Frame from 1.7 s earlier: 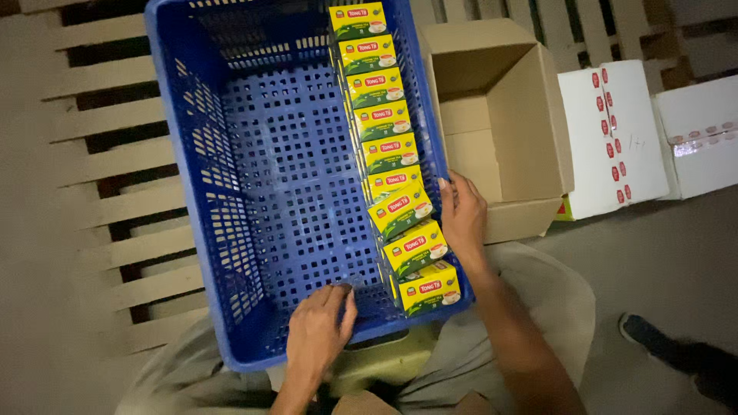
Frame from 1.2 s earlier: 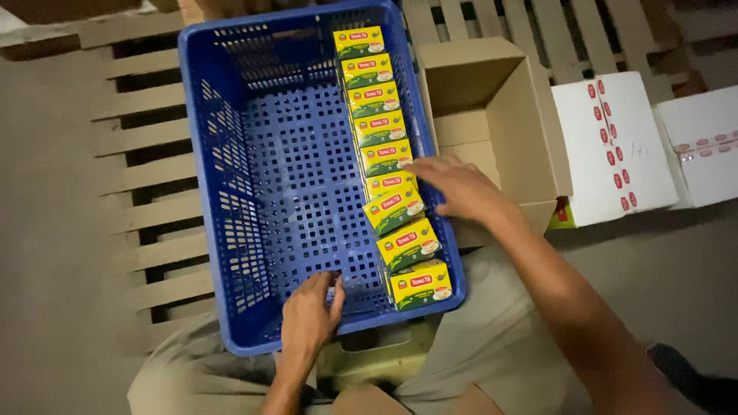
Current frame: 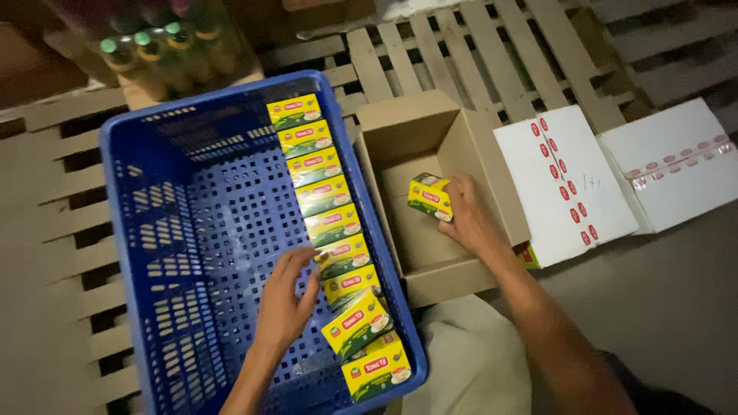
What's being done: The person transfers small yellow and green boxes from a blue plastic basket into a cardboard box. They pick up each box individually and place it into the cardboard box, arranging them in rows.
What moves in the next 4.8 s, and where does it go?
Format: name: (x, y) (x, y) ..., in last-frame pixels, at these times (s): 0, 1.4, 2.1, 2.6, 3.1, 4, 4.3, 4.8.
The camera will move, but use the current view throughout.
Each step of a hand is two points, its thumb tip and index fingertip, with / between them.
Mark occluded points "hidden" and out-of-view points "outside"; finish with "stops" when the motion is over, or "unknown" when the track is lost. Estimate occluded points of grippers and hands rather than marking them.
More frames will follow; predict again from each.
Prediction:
yellow and green tea box: (431, 197) (420, 161) (422, 163) stops
yellow and green tea box: (356, 324) (356, 324) (356, 324) (356, 324) (356, 324) (356, 324) (351, 313) (310, 311)
left hand: (317, 271)/(318, 255) (411, 236)/(404, 234) (409, 236)/(402, 232) (409, 234)/(403, 231) (398, 241)/(393, 238) (351, 344)/(339, 299) (344, 328)/(316, 298) (308, 328)/(285, 306)
right hand: (441, 225)/(445, 189) (433, 171)/(424, 151) (430, 165)/(429, 158) (432, 165)/(429, 157) (420, 292)/(411, 275) (441, 301)/(427, 272) (432, 305)/(426, 284) (444, 290)/(438, 278)

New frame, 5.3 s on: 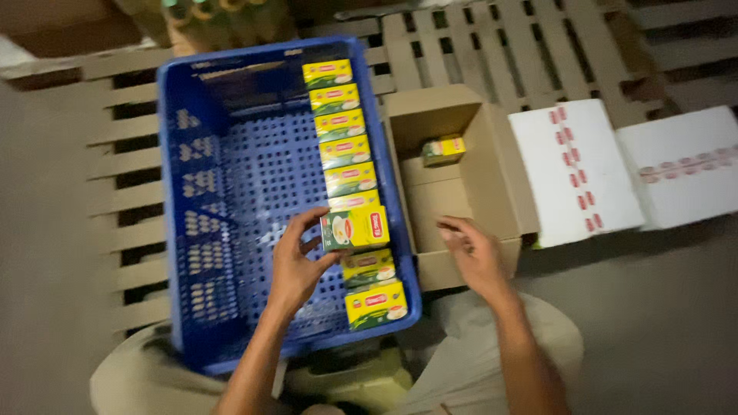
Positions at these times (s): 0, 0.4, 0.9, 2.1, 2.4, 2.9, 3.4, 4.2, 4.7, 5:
yellow and green tea box: (354, 228) (426, 228) (457, 194) (446, 167) stops
yellow and green tea box: (376, 305) (376, 305) (376, 305) (376, 305) (376, 305) (376, 305) (376, 305) (376, 305) (366, 304) (350, 303)
left hand: (343, 255)/(325, 211) (414, 243)/(408, 196) (417, 231)/(412, 217) (424, 239)/(419, 225) (424, 236)/(419, 225) (420, 238)/(412, 230) (380, 230)/(390, 219) (363, 319)/(331, 296) (354, 313)/(335, 295) (345, 306)/(327, 302)
right hand: (444, 231)/(439, 219) (418, 249)/(420, 204) (457, 207)/(455, 174) (454, 171)/(441, 147) (453, 171)/(442, 148) (455, 169)/(444, 147) (466, 231)/(459, 212) (437, 256)/(435, 238) (436, 253)/(436, 239) (438, 249)/(437, 236)

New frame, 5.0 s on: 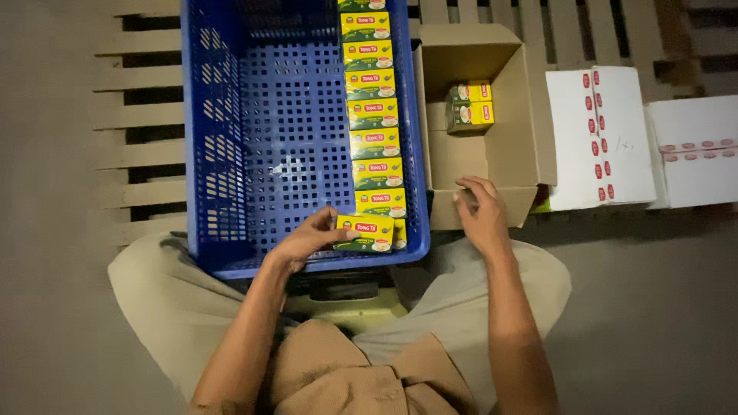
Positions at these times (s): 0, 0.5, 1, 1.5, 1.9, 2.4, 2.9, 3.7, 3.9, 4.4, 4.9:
yellow and green tea box: (364, 233) (402, 190) (458, 161) (482, 141) (473, 143) (473, 146) (471, 147) (470, 146) (475, 140) stops
left hand: (360, 234)/(342, 229) (382, 208)/(388, 166) (449, 173)/(452, 128) (450, 215)/(444, 203) (454, 211)/(447, 206) (449, 213)/(450, 203) (454, 209)/(451, 204) (450, 212)/(442, 204) (451, 213)/(456, 191) (346, 218)/(332, 197) (372, 239)/(345, 230)
right hand: (457, 191)/(457, 180) (446, 208)/(461, 166) (460, 178)/(466, 139) (494, 150)/(486, 123) (482, 151)/(475, 131) (483, 143)/(474, 118) (476, 144)/(463, 119) (482, 141)/(467, 120) (477, 150)/(471, 141) (485, 175)/(478, 167) (461, 189)/(456, 182)

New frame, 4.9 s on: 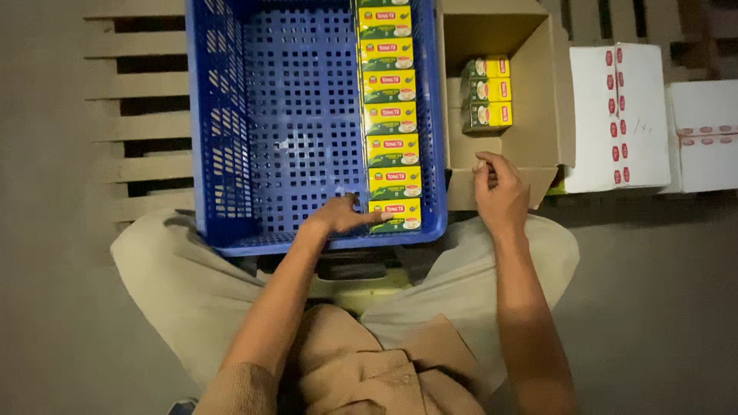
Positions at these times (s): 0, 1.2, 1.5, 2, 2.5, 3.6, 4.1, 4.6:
yellow and green tea box: (394, 216) (390, 213) (382, 213) (336, 211) (386, 162) (506, 127) (493, 140) (486, 146)
left hand: (389, 215)/(357, 206) (386, 216)/(373, 189) (377, 216)/(370, 193) (326, 212)/(311, 180) (369, 186)/(371, 140) (467, 181)/(471, 166) (469, 177)/(474, 170) (468, 178)/(473, 172)
right hand: (485, 163)/(479, 156) (481, 159)/(473, 154) (482, 158)/(475, 153) (480, 158)/(474, 153) (473, 160)/(473, 147) (515, 139)/(510, 112) (502, 151)/(493, 126) (496, 148)/(490, 138)

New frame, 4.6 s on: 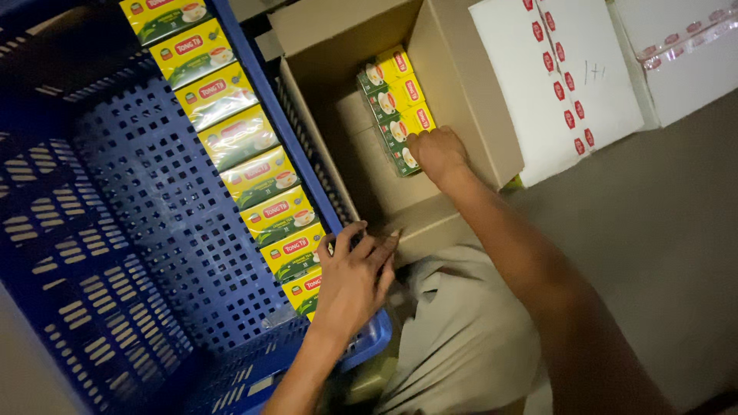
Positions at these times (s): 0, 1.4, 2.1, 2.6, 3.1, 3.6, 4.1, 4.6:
yellow and green tea box: (307, 289) (307, 289) (307, 289) (310, 288) (299, 289) (230, 325) (329, 337) (371, 294)
left hand: (390, 262)/(396, 245) (391, 274)/(393, 243) (288, 304)/(258, 278) (311, 293)/(276, 271) (303, 289)/(287, 281) (234, 323)/(203, 303) (339, 334)/(302, 277) (359, 303)/(330, 246)
right hand: (428, 153)/(418, 143) (439, 146)/(426, 124) (409, 251)/(411, 235) (405, 251)/(406, 238) (409, 250)/(409, 236) (409, 252)/(410, 238) (349, 358)/(345, 270) (386, 302)/(374, 246)

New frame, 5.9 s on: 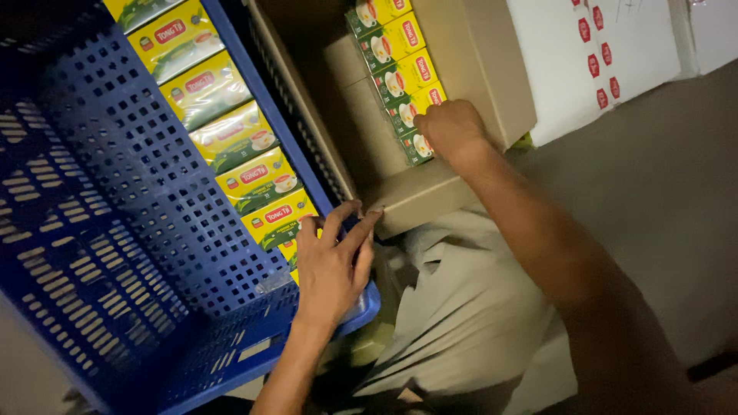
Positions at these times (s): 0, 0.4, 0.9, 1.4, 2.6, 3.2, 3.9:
yellow and green tea box: (280, 219) (280, 219) (280, 219) (280, 219) (280, 219) (279, 218) (237, 258)
left hand: (367, 235)/(380, 217) (369, 237)/(381, 218) (369, 234)/(382, 215) (369, 234)/(382, 215) (259, 228)/(245, 217) (267, 226)/(254, 209) (239, 268)/(211, 238)
right hand: (442, 146)/(432, 127) (437, 132)/(436, 125) (407, 132)/(410, 133) (391, 133)/(382, 98) (383, 213)/(403, 185) (388, 185)/(407, 162) (393, 185)/(408, 163)

